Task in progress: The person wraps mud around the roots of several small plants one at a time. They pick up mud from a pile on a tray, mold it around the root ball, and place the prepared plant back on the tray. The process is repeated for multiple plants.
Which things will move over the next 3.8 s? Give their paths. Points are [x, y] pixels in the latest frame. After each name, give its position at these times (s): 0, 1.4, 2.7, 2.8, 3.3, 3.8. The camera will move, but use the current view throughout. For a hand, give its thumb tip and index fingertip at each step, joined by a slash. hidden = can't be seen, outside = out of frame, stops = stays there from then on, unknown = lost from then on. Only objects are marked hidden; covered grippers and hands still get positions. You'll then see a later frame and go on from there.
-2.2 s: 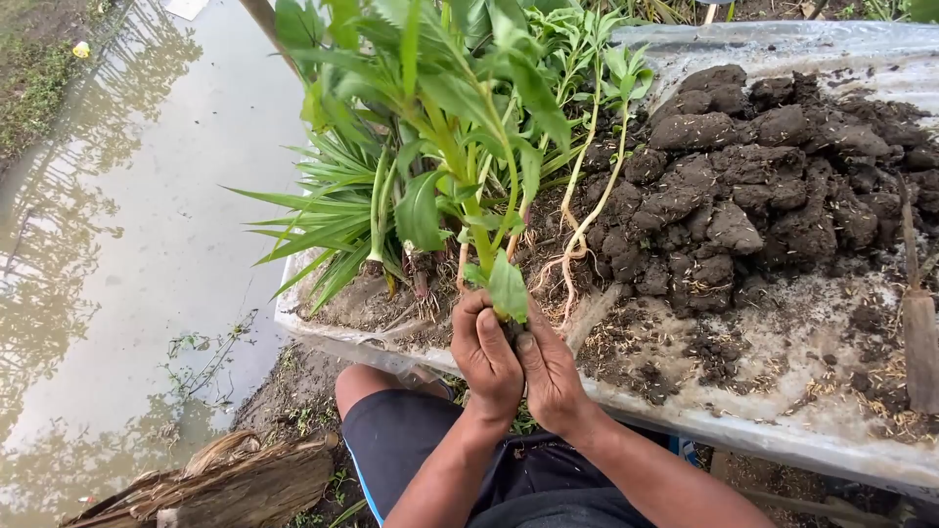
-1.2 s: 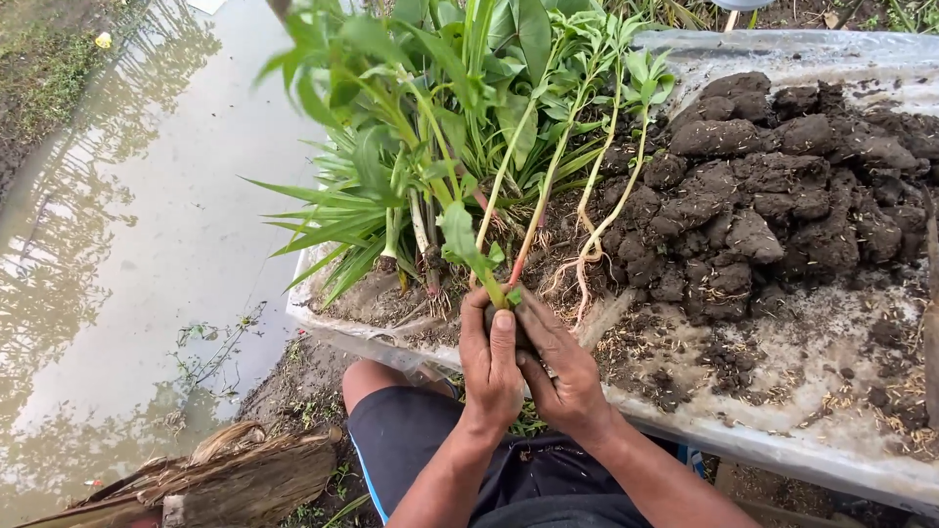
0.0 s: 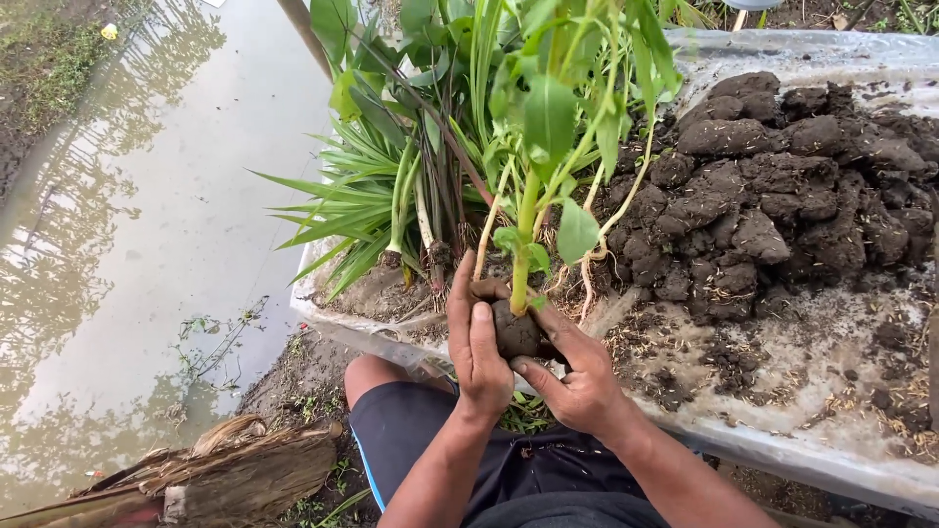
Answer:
leafy green plant with mud root ball: [531, 188] [432, 185] [461, 183] [471, 193] [454, 196] [473, 201]
small lump of mud: hidden hidden [744, 327] [720, 323] [692, 329] [677, 342]
left hand: [478, 310]/[467, 256] [505, 312]/[487, 301] [514, 340]/[492, 316] [521, 335]/[502, 316] [449, 331]/[500, 316] [453, 329]/[509, 313]
right hand: [517, 362]/[529, 300] [765, 308]/[778, 287] [774, 307]/[743, 333] [748, 303]/[728, 291] [686, 315]/[685, 294] [701, 309]/[683, 355]

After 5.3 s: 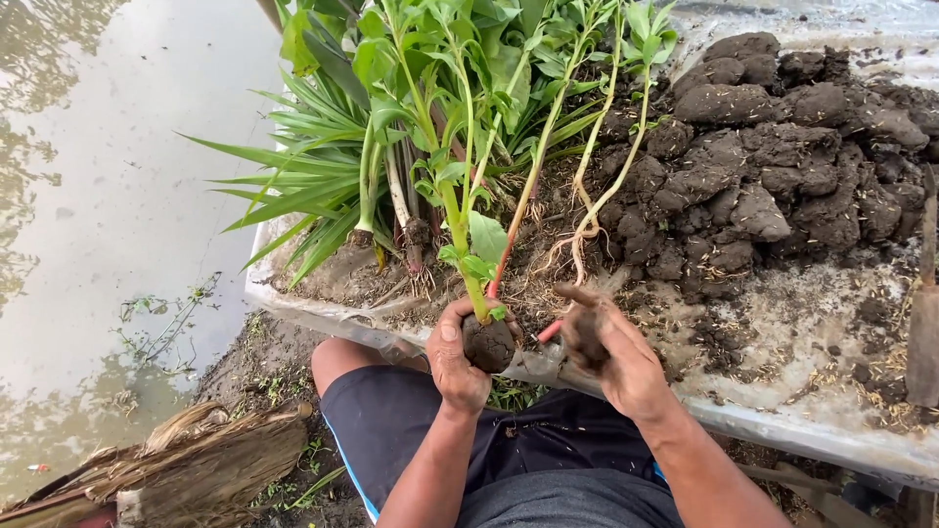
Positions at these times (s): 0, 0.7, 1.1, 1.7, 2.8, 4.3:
small lump of mud: [582, 336] [615, 337] [610, 327] [596, 327] [570, 344] [530, 356]
left hand: [444, 325]/[498, 310] [457, 329]/[502, 314] [458, 333]/[498, 316] [463, 334]/[501, 317] [460, 340]/[497, 314] [510, 345]/[503, 313]
right hand: [597, 318]/[560, 291] [612, 309]/[604, 308] [629, 306]/[603, 292] [616, 316]/[599, 285] [559, 365]/[567, 321] [521, 379]/[535, 348]

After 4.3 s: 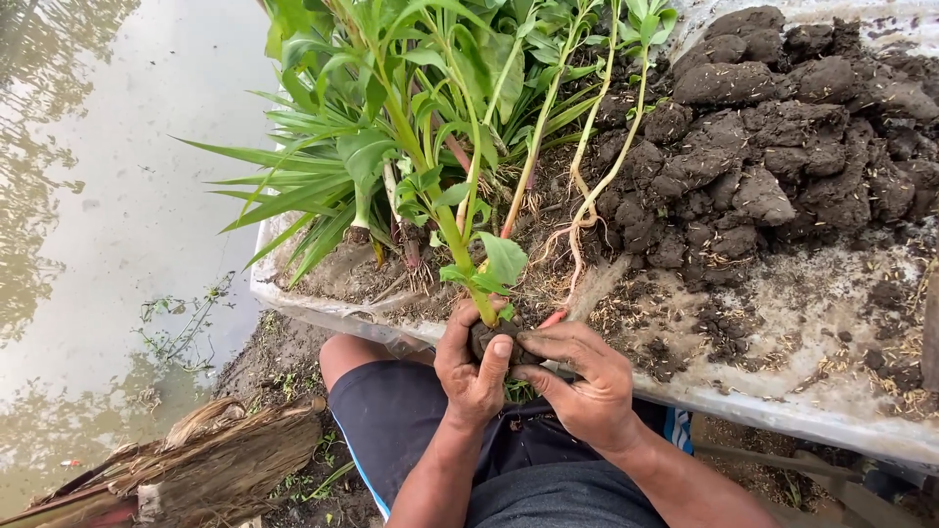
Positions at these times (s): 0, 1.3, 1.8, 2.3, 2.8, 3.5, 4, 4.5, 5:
leafy green plant with mud root ball: [431, 191] [419, 195] [408, 195] [430, 183] [473, 194] [385, 199] [390, 209] [398, 178] [482, 181]
left hand: [502, 339]/[496, 306] [534, 360]/[499, 311] [532, 376]/[499, 310] [534, 374]/[506, 322] [536, 388]/[522, 346] [512, 356]/[499, 325] [494, 348]/[504, 331] [455, 336]/[486, 311] [475, 346]/[487, 317]
right hand: [515, 372]/[528, 341] [528, 369]/[530, 340] [528, 373]/[529, 345] [519, 385]/[520, 309] [527, 367]/[533, 327] [508, 380]/[510, 314] [507, 382]/[515, 318] [528, 367]/[523, 328] [504, 382]/[510, 319]

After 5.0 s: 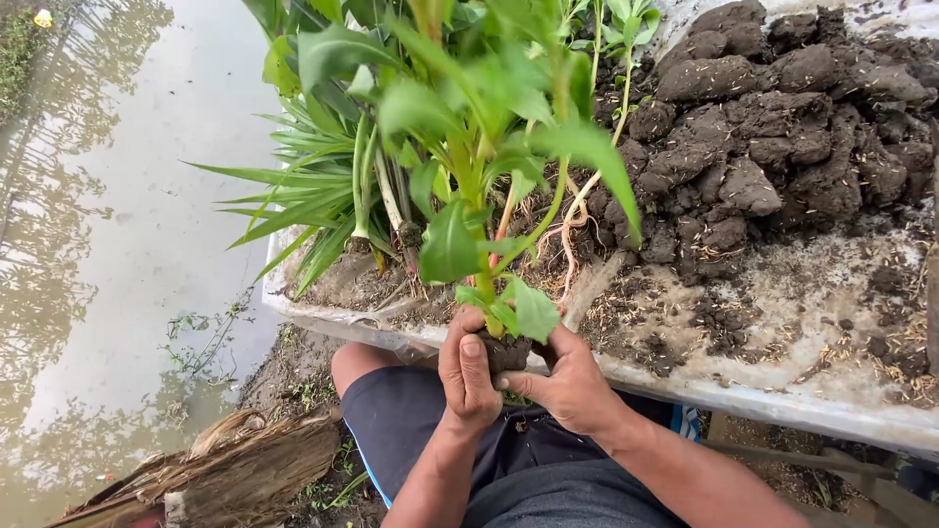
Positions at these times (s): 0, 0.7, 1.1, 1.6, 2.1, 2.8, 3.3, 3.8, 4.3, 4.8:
leafy green plant with mud root ball: [469, 188] [443, 191] [452, 198] [438, 196] [483, 190] [524, 191] [488, 199] [380, 188] [428, 197] [415, 197]
left hand: [468, 346]/[479, 318] [454, 339]/[502, 315] [460, 336]/[499, 319] [482, 344]/[485, 312] [470, 344]/[485, 311] [491, 355]/[494, 311] [477, 336]/[470, 299] [488, 333]/[464, 298] [454, 317]/[475, 314] [456, 321]/[461, 296]
right hand: [498, 381]/[505, 320] [512, 378]/[504, 305] [511, 389]/[506, 305] [517, 342]/[503, 305] [522, 354]/[519, 310] [509, 356]/[501, 317] [518, 334]/[496, 311] [512, 365]/[513, 332] [502, 372]/[510, 311] [496, 352]/[500, 304]

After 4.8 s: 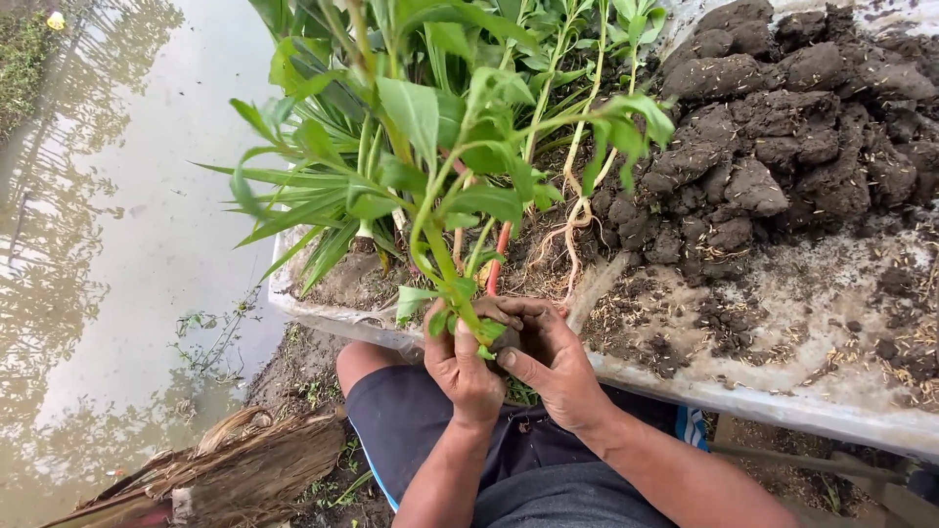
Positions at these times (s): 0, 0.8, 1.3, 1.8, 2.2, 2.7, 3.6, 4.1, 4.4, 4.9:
leafy green plant with mud root ball: [418, 198] [499, 191] [416, 192] [418, 206] [432, 203] [452, 152] [399, 181] [406, 189] [384, 194] [374, 192]
left hand: [459, 322]/[464, 297] [471, 334]/[454, 279] [447, 301]/[492, 317] [444, 319]/[483, 326] [445, 323]/[477, 311] [454, 321]/[476, 267] [452, 316]/[491, 305] [451, 328]/[495, 319] [440, 325]/[484, 321] [444, 323]/[480, 322]
right hand: [499, 352]/[503, 305] [514, 366]/[501, 324] [504, 369]/[511, 297] [503, 384]/[494, 298] [507, 362]/[498, 301] [538, 338]/[534, 284] [493, 361]/[508, 312] [496, 364]/[514, 320] [489, 377]/[504, 320] [492, 376]/[504, 322]

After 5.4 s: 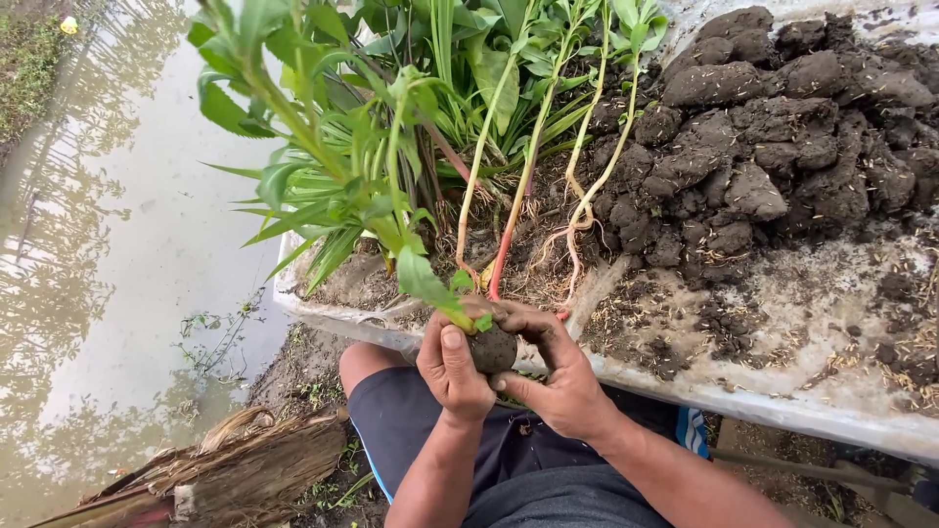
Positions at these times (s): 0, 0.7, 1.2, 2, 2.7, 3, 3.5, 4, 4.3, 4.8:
leafy green plant with mud root ball: [357, 194] [359, 197] [311, 201] [439, 252] [524, 188] [513, 173] [473, 169] [551, 184] [484, 184] [398, 216]
left hand: [449, 331]/[482, 324] [431, 321]/[474, 321] [446, 338]/[476, 314] [495, 300]/[494, 273] [499, 305]/[487, 266] [493, 305]/[482, 262] [483, 307]/[485, 262] [515, 292]/[509, 250] [490, 289]/[501, 250] [506, 302]/[511, 272]
right hand: [496, 377]/[506, 327] [500, 392]/[504, 334] [513, 365]/[506, 295] [521, 302]/[515, 276] [526, 313]/[497, 287] [534, 301]/[506, 280] [511, 327]/[505, 310] [554, 294]/[537, 333] [555, 285]/[535, 313] [548, 296]/[518, 302]

